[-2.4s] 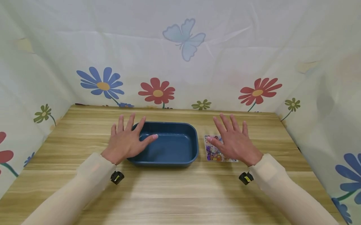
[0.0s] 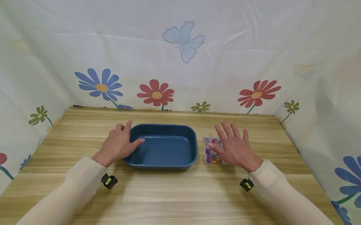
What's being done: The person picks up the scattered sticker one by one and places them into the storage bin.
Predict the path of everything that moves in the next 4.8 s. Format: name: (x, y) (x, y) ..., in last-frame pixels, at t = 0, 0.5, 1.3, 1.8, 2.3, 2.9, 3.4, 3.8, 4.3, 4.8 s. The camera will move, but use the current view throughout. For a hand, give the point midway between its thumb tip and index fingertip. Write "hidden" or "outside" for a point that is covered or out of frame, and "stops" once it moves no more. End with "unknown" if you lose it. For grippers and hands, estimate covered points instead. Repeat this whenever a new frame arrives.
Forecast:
left hand: (135, 130) (133, 133) (132, 132) (130, 134) stops

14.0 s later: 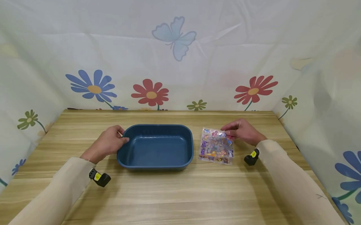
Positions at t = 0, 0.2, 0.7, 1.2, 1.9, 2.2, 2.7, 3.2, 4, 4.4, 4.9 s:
clear cartoon sticker sheet: (217, 144) (217, 143) (218, 141) (219, 140) (220, 140) (220, 140) (221, 138) (220, 136) (217, 136) (216, 137) (214, 137)
right hand: (220, 131) (220, 130) (220, 129) (220, 127) (222, 127) (221, 126) (222, 125) (221, 122) (218, 122) (216, 122) (214, 122)

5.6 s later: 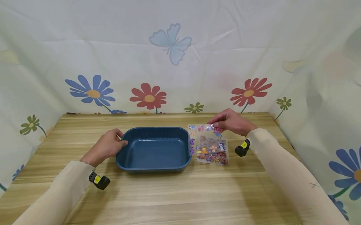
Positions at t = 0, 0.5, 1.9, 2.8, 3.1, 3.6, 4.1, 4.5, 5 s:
clear cartoon sticker sheet: (206, 139) (204, 139) (199, 141) (194, 141) (192, 141) (189, 141) (185, 141) (182, 142) (179, 142)
right hand: (207, 124) (205, 124) (201, 125) (197, 125) (195, 124) (193, 125) (189, 125) (186, 126) (184, 126)

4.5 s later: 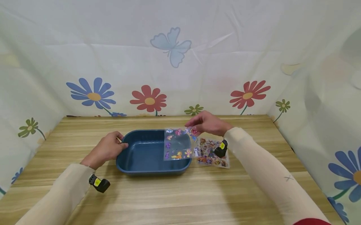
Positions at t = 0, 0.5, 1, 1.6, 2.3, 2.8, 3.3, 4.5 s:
clear cartoon sticker sheet: (182, 144) (179, 144) (177, 144) (173, 144) (168, 145) (164, 146) (161, 147) (155, 150)
right hand: (186, 127) (184, 128) (182, 127) (177, 127) (173, 129) (169, 129) (165, 130) (160, 132)

